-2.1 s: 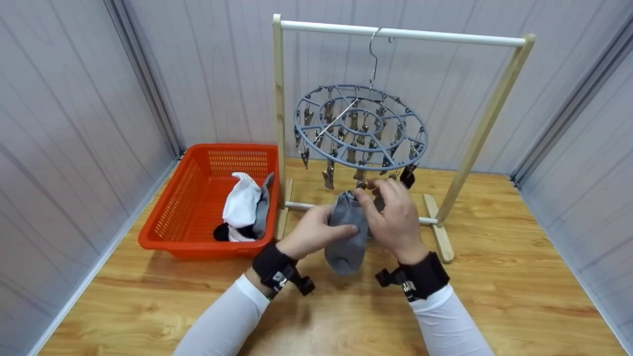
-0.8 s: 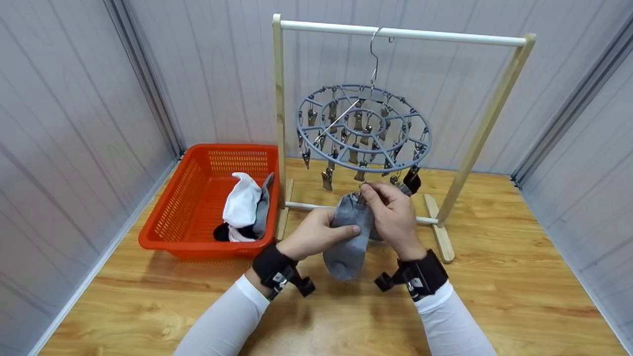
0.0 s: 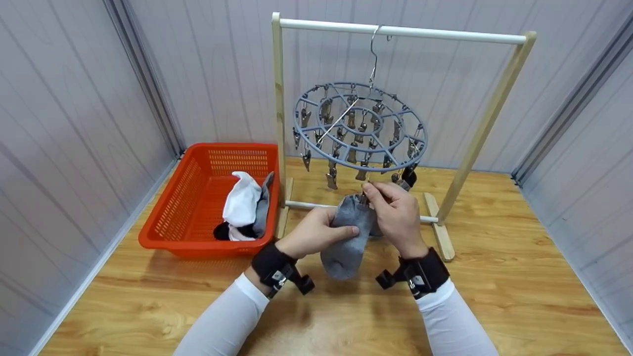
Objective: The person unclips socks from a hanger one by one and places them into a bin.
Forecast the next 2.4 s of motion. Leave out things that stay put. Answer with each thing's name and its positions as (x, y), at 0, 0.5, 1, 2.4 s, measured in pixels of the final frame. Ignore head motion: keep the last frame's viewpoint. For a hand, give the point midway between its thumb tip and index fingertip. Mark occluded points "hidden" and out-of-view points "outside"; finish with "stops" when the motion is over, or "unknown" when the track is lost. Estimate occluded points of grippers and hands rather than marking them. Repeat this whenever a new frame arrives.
gray sock: (346, 239) (340, 245) (337, 243) (281, 199)
left hand: (354, 229) (349, 234) (346, 231) (284, 184)
right hand: (362, 184) (363, 183) (363, 182) (374, 171)

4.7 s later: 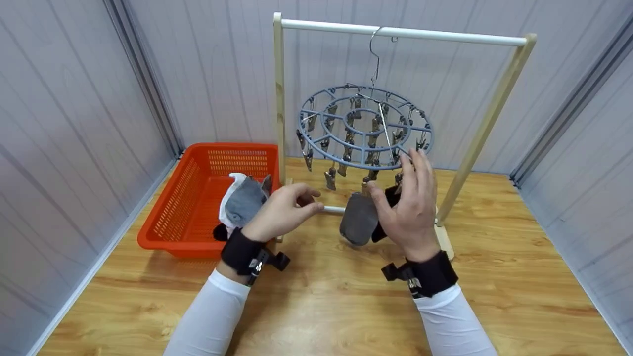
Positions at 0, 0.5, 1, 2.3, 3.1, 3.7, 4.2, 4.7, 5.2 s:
gray sock: (359, 219) (359, 219) (346, 220) (343, 236) (348, 241) (349, 243) (348, 241) (349, 242) (334, 246)
left hand: (319, 199) (333, 200) (338, 205) (353, 225) (360, 230) (362, 234) (360, 233) (358, 235) (347, 238)
right hand: (384, 167) (374, 172) (367, 175) (359, 185) (358, 181) (352, 185) (354, 187) (357, 186) (360, 186)

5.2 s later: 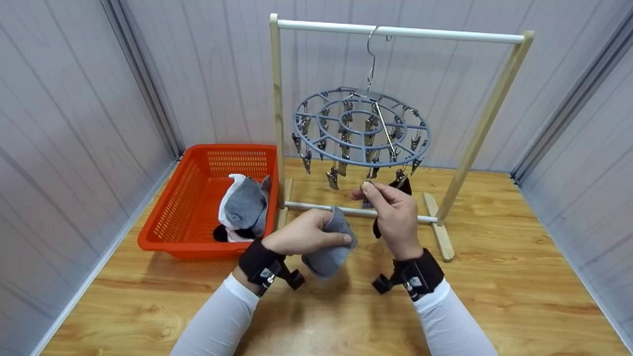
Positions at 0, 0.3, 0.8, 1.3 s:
gray sock: (330, 245) (326, 240) (314, 229) (299, 216)
left hand: (346, 238) (340, 233) (330, 223) (305, 209)
right hand: (358, 186) (358, 185) (364, 182) (382, 174)

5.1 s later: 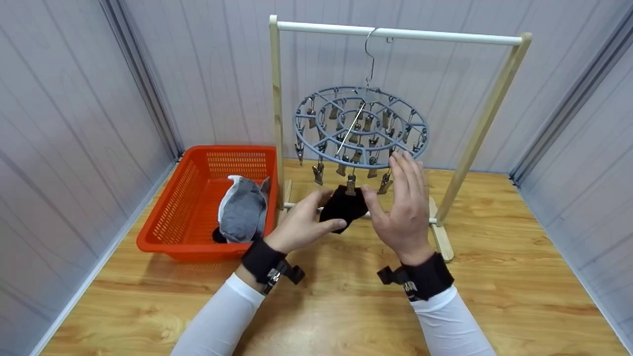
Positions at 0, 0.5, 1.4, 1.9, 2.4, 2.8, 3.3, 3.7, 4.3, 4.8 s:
black sock: (343, 209) (340, 211) (337, 225) (338, 231) (340, 235) (341, 237) (344, 236) (345, 237) (344, 238) (332, 239)
left hand: (336, 204) (339, 207) (342, 220) (348, 222) (352, 225) (354, 228) (356, 227) (353, 226) (353, 228) (339, 229)
right hand: (376, 171) (367, 175) (365, 179) (360, 184) (355, 181) (353, 181) (356, 182) (358, 184) (361, 184) (363, 182)

